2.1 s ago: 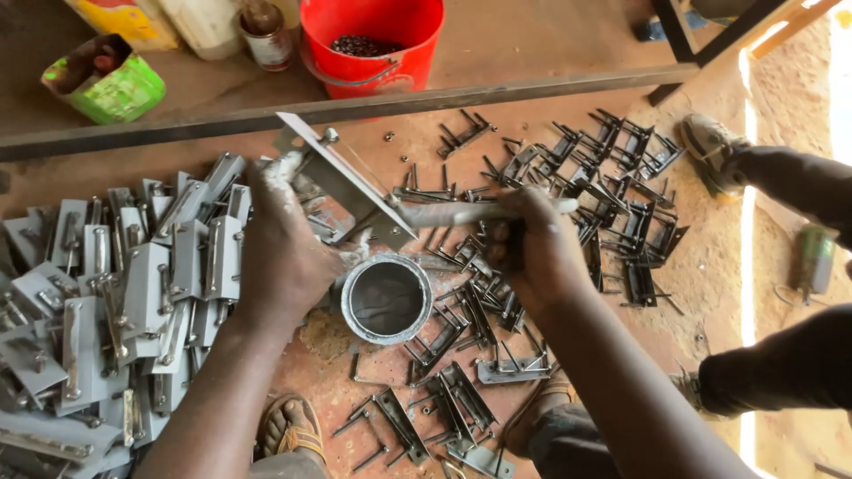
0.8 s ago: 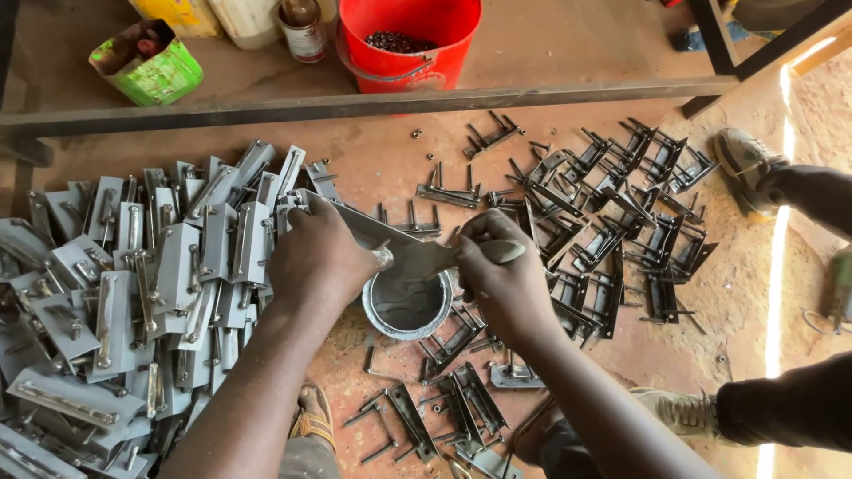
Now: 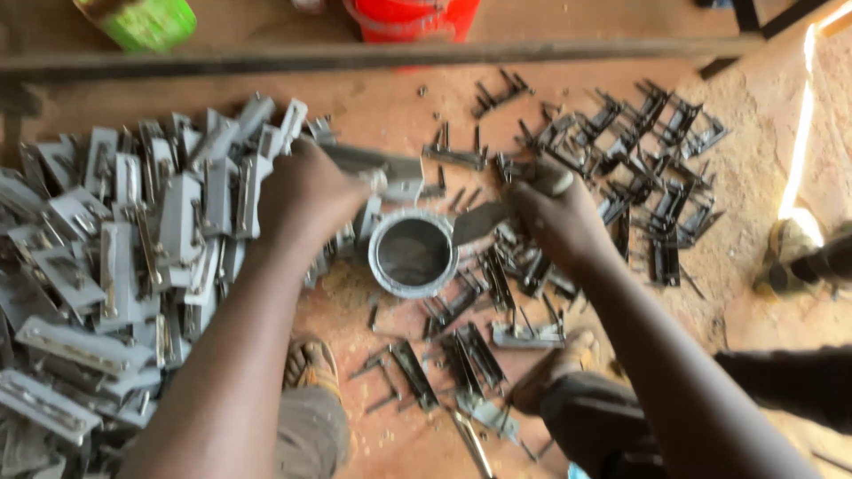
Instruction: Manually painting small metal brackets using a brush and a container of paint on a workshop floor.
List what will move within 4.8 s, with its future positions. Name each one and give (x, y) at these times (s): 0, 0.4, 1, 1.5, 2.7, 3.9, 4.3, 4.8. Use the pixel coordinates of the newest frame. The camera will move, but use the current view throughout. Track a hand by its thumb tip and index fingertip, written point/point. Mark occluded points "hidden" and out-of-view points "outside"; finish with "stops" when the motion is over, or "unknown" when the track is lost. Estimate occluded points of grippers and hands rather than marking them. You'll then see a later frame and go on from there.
paint brush: (503, 210) (479, 289) (456, 360) (444, 400) (464, 307) (479, 247) (601, 218) (545, 244)
grey metal angle bracket: (370, 170) (386, 191) (368, 282) (397, 268) (399, 211) (416, 288) (423, 202) (441, 176)
steel U-bolt: (386, 333) (386, 333) (390, 343) (393, 352) hidden (499, 180) (655, 121) (528, 193)
left hand: (364, 195)/(326, 171) (390, 201)/(357, 198) (374, 290)/(325, 304) (399, 267)/(352, 312) (400, 203)/(365, 238) (438, 270)/(404, 277) (417, 171)/(399, 198) (422, 152)/(445, 215)
right hand: (504, 197)/(503, 197) (431, 334)/(429, 324) (394, 343)/(409, 348) (387, 352)/(399, 361) (488, 316)/(490, 312) (478, 206)/(467, 218) (632, 126)/(613, 157) (521, 178)/(521, 202)

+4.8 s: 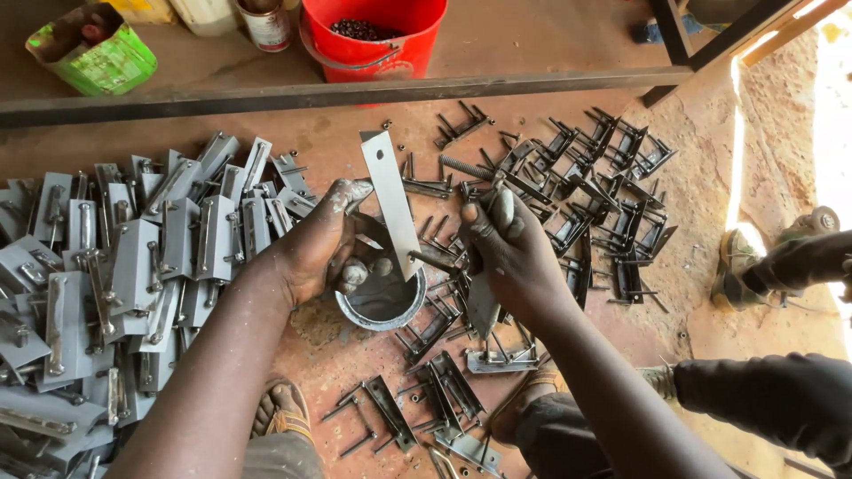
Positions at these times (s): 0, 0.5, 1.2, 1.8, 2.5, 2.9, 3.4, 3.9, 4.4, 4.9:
paint brush: (490, 266) (471, 276) (469, 272) (478, 282) (479, 278) (362, 344) (264, 400) (329, 404) (388, 407) (440, 409)
grey metal angle bracket: (391, 206) (396, 215) (412, 226) (418, 245) (428, 242) (408, 270) (181, 386) hidden hidden hidden
metal angle bracket with holes: (390, 411) (390, 411) (390, 411) (390, 411) (390, 411) (390, 411) hidden hidden hidden (370, 385)
steel U-bolt: (466, 220) (443, 233) (439, 236) (428, 253) (433, 241) (299, 318) (183, 384) hidden hidden hidden
left hand: (370, 184)/(399, 243) (379, 183)/(396, 244) (400, 202)/(413, 239) (401, 208)/(417, 242) (391, 198)/(390, 243) (393, 240)/(403, 241) unknown
right hand: (462, 205)/(466, 227) (435, 238)/(448, 252) (434, 232)/(441, 226) (414, 260)/(441, 251) (420, 252)/(438, 254) (414, 294)/(433, 291) (181, 370)/(191, 380) (170, 379)/(198, 376) (418, 399)/(412, 395) (386, 388)/(385, 391)

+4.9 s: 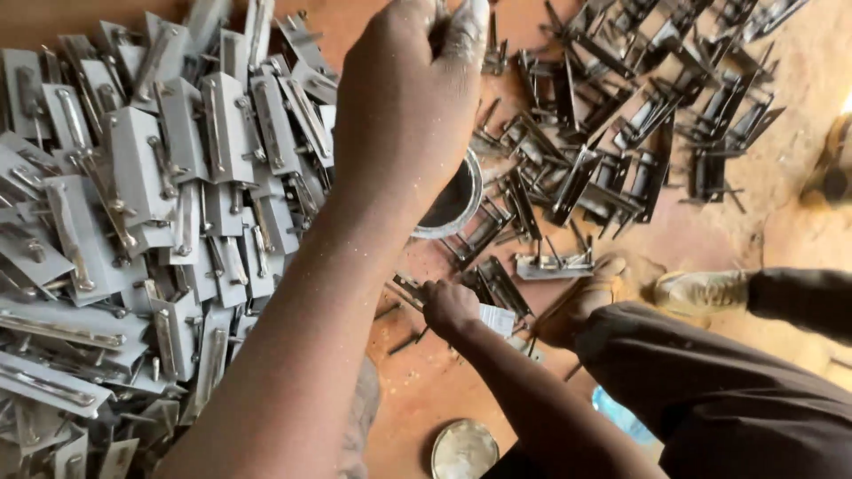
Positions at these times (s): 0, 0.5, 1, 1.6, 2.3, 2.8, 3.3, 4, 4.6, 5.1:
paint brush: (490, 317) (565, 271) (625, 183) (460, 199) (444, 166) (499, 131) (586, 57) (556, 37) (561, 34) (698, 2)
metal angle bracket with holes: (415, 293) (488, 209) (650, 37) (450, 8) outside outside (422, 11) (490, 51) (493, 45) (473, 34)
left hand: (479, 2)/(469, 65) outside/(452, 61) (611, 109)/(594, 122) (438, 23)/(459, 53) outside outside (333, 31)/(351, 46) (426, 52)/(438, 83) (413, 49)/(429, 81) (377, 53)/(391, 80)
right hand: (433, 296)/(430, 298) (508, 222)/(500, 215) (644, 80)/(638, 89) (471, 207)/(471, 204) (455, 193)/(449, 179) (531, 111)/(521, 125) (650, 24)/(620, 36) outside/(602, 15) outside outside

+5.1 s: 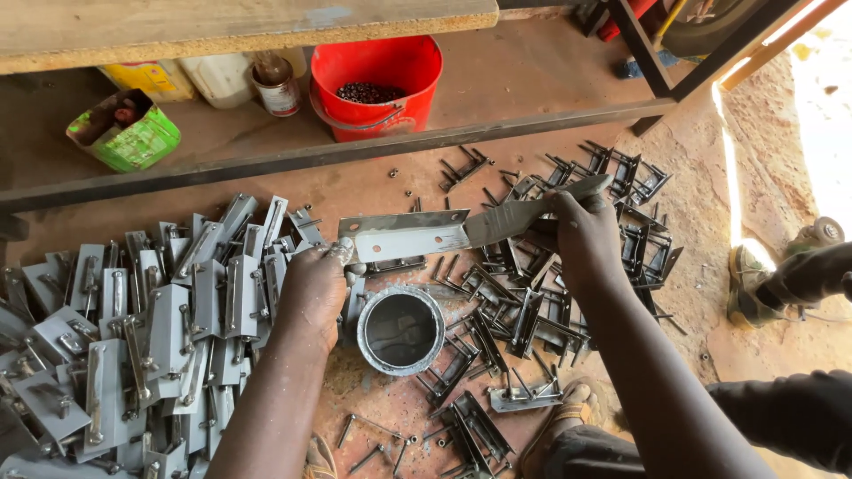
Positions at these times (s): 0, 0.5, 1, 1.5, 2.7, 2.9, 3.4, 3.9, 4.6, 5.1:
paint brush: (530, 213) (518, 223) (516, 219) (473, 201) (431, 230) (425, 229) (420, 231) (454, 219) (543, 181) (452, 224)
metal angle bracket with holes: (403, 236) (403, 236) (396, 232) (371, 235) (399, 244) (398, 249) (401, 254) (404, 241) (394, 226) (411, 244)
left hand: (345, 249)/(355, 263) (345, 246)/(358, 258) (341, 244)/(353, 255) (337, 259)/(331, 246) (376, 254)/(384, 262) (378, 253)/(383, 261) (375, 255)/(380, 262) (363, 260)/(365, 263) (349, 253)/(353, 256) (375, 261)/(380, 264)
right hand: (547, 193)/(546, 192) (529, 202)/(532, 204) (532, 197)/(535, 196) (497, 204)/(498, 190) (444, 244)/(447, 231) (448, 235)/(447, 223) (433, 240)/(434, 227) (470, 223)/(473, 216) (558, 168)/(562, 173) (454, 220)/(455, 234)

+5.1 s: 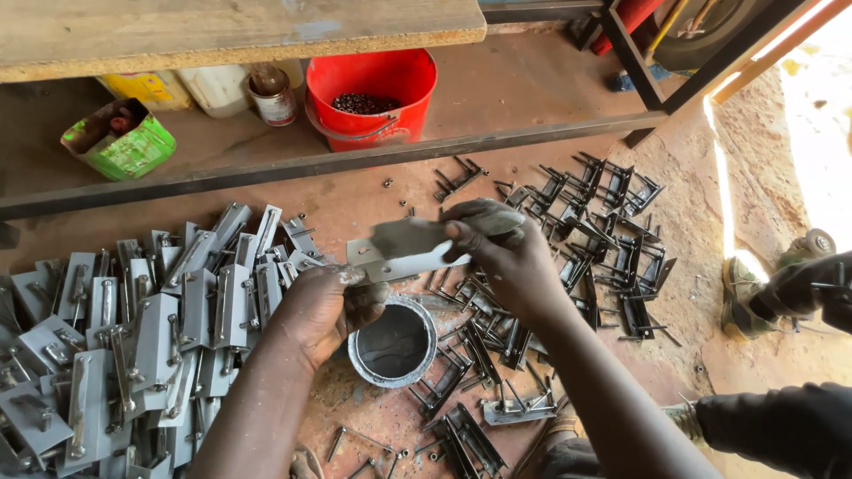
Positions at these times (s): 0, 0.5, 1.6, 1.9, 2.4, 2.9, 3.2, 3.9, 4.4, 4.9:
paint brush: (442, 234) (494, 215) (526, 204) (485, 222) (541, 223) (437, 297) (438, 283) (485, 247) (472, 246) (471, 224)
metal angle bracket with holes: (403, 254) (401, 255) (392, 244) (403, 251) (387, 242) (418, 260) (415, 312) (392, 284) (395, 271) (362, 250)
left hand: (367, 271)/(372, 274) (348, 276)/(352, 273) (345, 268)/(346, 270) (362, 261)/(359, 277) (333, 250)/(339, 264) (382, 277)/(389, 301) (396, 293)/(388, 280) (351, 284)/(355, 278) (346, 272)/(351, 268) (315, 263)/(318, 247)
right hand: (443, 230)/(445, 244) (493, 217)/(495, 240) (533, 200)/(533, 199) (508, 199)/(504, 212) (558, 189)/(551, 216) (408, 302)/(405, 287) (429, 294)/(428, 291) (495, 214)/(484, 246) (474, 237)/(478, 242) (478, 223)/(475, 219)

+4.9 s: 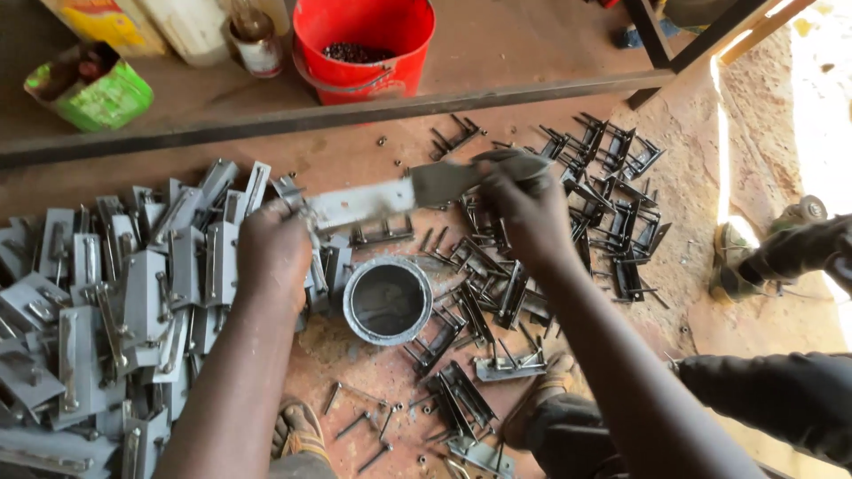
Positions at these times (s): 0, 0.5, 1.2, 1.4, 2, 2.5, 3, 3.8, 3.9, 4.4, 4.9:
paint brush: (473, 177) (386, 289) (426, 260) (451, 247) (462, 213) (464, 206) (498, 204) (533, 190) (545, 181) (443, 209) (485, 188)
metal angle bracket with holes: (357, 205) (319, 165) (340, 167) (351, 182) (413, 241) (396, 225) (396, 222) (396, 215) (390, 204) (399, 197) (408, 183)
left hand: (307, 218)/(310, 202) (283, 179)/(296, 181) (295, 178)/(307, 181) (307, 192)/(312, 191) (381, 229)/(380, 223) (354, 219)/(360, 218) (341, 216)/(343, 212) (334, 220)/(339, 219) (327, 215)/(326, 217) (355, 223)/(350, 224) (364, 222)/(362, 222)
right hand: (480, 176)/(477, 172) (386, 305)/(389, 300) (442, 255)/(437, 256) (484, 227)/(462, 243) (500, 189)/(486, 207) (498, 179)/(492, 196) (528, 175)/(523, 187) (557, 165)/(551, 175) (577, 153)/(566, 165) (486, 193)/(479, 204) (539, 169)/(516, 169)

